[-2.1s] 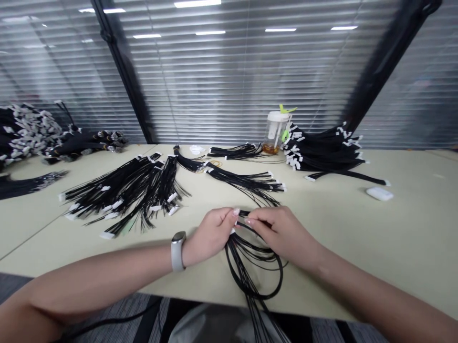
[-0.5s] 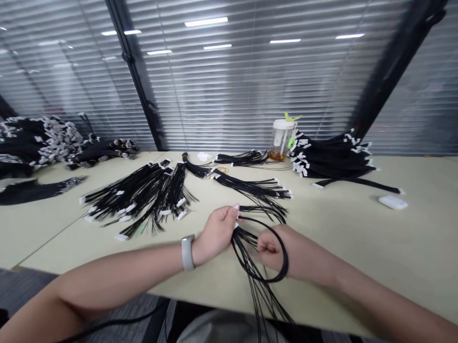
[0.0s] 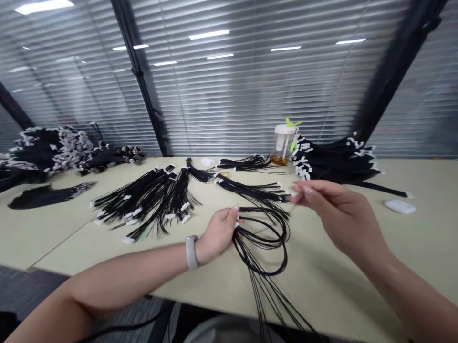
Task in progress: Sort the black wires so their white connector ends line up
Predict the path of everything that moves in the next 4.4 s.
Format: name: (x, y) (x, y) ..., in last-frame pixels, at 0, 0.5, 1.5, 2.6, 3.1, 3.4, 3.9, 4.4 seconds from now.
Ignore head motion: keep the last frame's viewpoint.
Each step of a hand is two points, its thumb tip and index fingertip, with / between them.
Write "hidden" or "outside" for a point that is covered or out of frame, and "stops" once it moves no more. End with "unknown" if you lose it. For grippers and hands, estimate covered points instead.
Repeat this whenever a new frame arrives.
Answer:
looped black wire bundle with white connectors: (259, 243) (258, 252) (258, 256) (256, 250) (257, 247) (264, 250) (262, 259) (262, 261)
left hand: (241, 206)/(241, 223) (242, 210)/(241, 230) (243, 211)/(241, 232) (243, 207)/(243, 226) (246, 208)/(244, 228) (247, 210)/(246, 231) (249, 214)/(246, 234) (248, 213)/(245, 235)
right hand: (302, 190)/(293, 182) (271, 222)/(263, 223) (266, 229)/(268, 242) (259, 250)/(284, 267) (270, 254)/(275, 265) (298, 204)/(289, 199) (270, 221)/(274, 232) (268, 228)/(273, 243)

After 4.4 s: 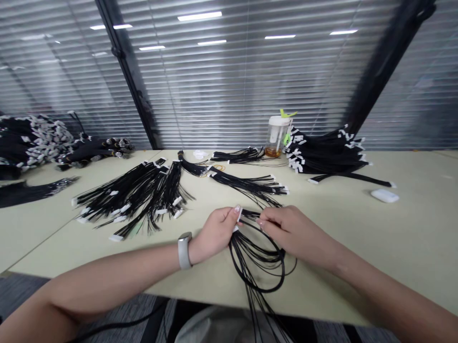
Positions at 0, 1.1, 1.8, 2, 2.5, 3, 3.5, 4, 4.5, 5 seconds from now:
looped black wire bundle with white connectors: (256, 253) (255, 247) (252, 244) (252, 244) (252, 244) (254, 246) (254, 244) (255, 244) (255, 253) (260, 267)
right hand: (262, 221)/(268, 236) (261, 223)/(267, 212) (245, 247)/(251, 264) (243, 247)/(251, 264) (244, 242)/(252, 262) (246, 250)/(254, 261) (279, 249)/(284, 260) (315, 174)/(308, 156) (264, 220)/(246, 216) (258, 224)/(258, 219)

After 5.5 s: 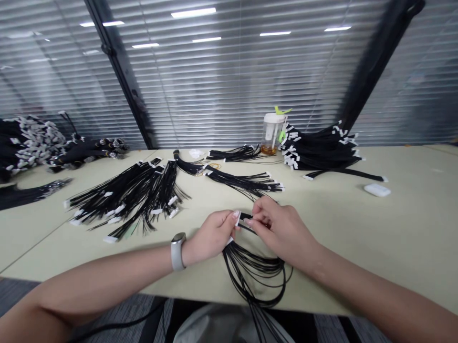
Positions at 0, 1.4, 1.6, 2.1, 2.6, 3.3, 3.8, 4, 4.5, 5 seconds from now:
looped black wire bundle with white connectors: (255, 263) (250, 242) (252, 242) (253, 243) (255, 242) (254, 251) (255, 254) (255, 254) (255, 255) (250, 233)
left hand: (240, 213)/(237, 233) (233, 202)/(231, 223) (234, 203)/(231, 224) (236, 203)/(233, 224) (236, 203)/(235, 223) (237, 206)/(236, 227) (238, 209)/(236, 230) (238, 208)/(237, 229) (240, 211)/(238, 230) (230, 197)/(232, 217)
right hand: (252, 222)/(256, 220) (243, 251)/(257, 264) (243, 248)/(254, 261) (248, 247)/(253, 260) (285, 185)/(279, 177) (255, 213)/(248, 212) (252, 215)/(253, 219) (252, 215)/(253, 219) (248, 216)/(250, 217) (262, 222)/(280, 231)

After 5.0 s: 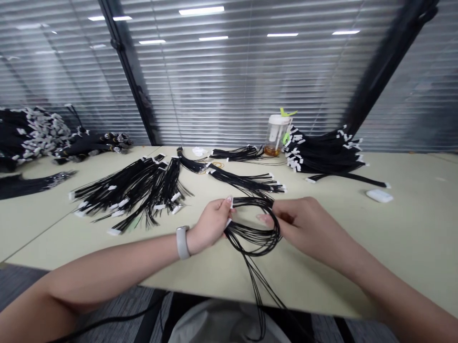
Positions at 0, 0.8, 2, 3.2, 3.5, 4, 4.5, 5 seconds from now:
looped black wire bundle with white connectors: (252, 232) (253, 233) (255, 238) (254, 254) (253, 254) (253, 257) (254, 260) (251, 235)
left hand: (233, 196)/(234, 216) (233, 198)/(234, 215) (235, 199)/(235, 218) (239, 205)/(238, 226) (239, 206)/(238, 227) (240, 209)/(237, 231) (243, 211)/(238, 231) (234, 198)/(233, 217)
right hand: (265, 222)/(283, 232) (242, 241)/(247, 257) (280, 200)/(283, 172) (257, 216)/(258, 226) (255, 218)/(258, 229) (253, 220)/(255, 229) (252, 221)/(254, 230) (261, 221)/(279, 227)

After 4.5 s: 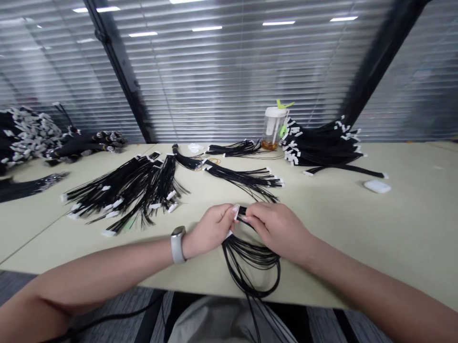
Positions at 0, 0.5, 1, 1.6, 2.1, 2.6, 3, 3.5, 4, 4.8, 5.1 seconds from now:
looped black wire bundle with white connectors: (251, 255) (248, 231) (249, 234) (249, 233) (250, 234) stops
left hand: (239, 207)/(235, 227) (230, 193)/(229, 213) (233, 194)/(231, 214) stops
right hand: (249, 216)/(251, 225) (257, 216)/(275, 221) (237, 240)/(244, 252) (239, 241)/(239, 252) (237, 241)/(241, 253) (237, 243)/(239, 253) (242, 248)/(244, 259) (240, 242)/(244, 255) (242, 240)/(251, 252) (286, 194)/(279, 194) (300, 167)/(304, 144)

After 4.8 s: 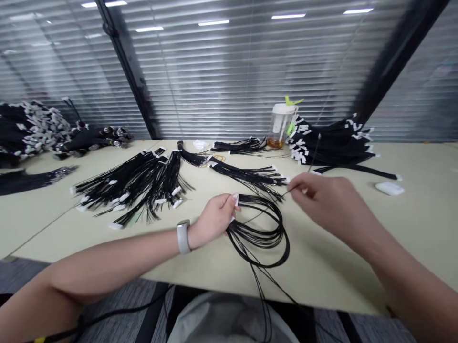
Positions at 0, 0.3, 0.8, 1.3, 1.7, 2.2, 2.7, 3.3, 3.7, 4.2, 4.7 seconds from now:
looped black wire bundle with white connectors: (258, 233) (257, 235) (257, 241) (257, 245) (257, 247) (256, 250) (256, 250) (256, 250) (256, 253) (255, 243) (253, 226)
left hand: (239, 194)/(239, 213) (238, 194)/(238, 214) (241, 199)/(238, 218) (242, 201)/(239, 221) (243, 203)/(239, 222) (245, 205)/(239, 223) (245, 201)/(241, 222) (246, 203)/(241, 223) (246, 205)/(241, 224) (240, 196)/(238, 218) (234, 189)/(234, 210)
right hand: (293, 193)/(286, 193) (310, 165)/(315, 142) (258, 208)/(262, 221) (256, 209)/(262, 224) (254, 208)/(259, 222) (253, 213)/(257, 225) (256, 216)/(264, 226) (255, 216)/(267, 228) (251, 215)/(258, 228) (261, 217)/(264, 203) (252, 239)/(264, 257)

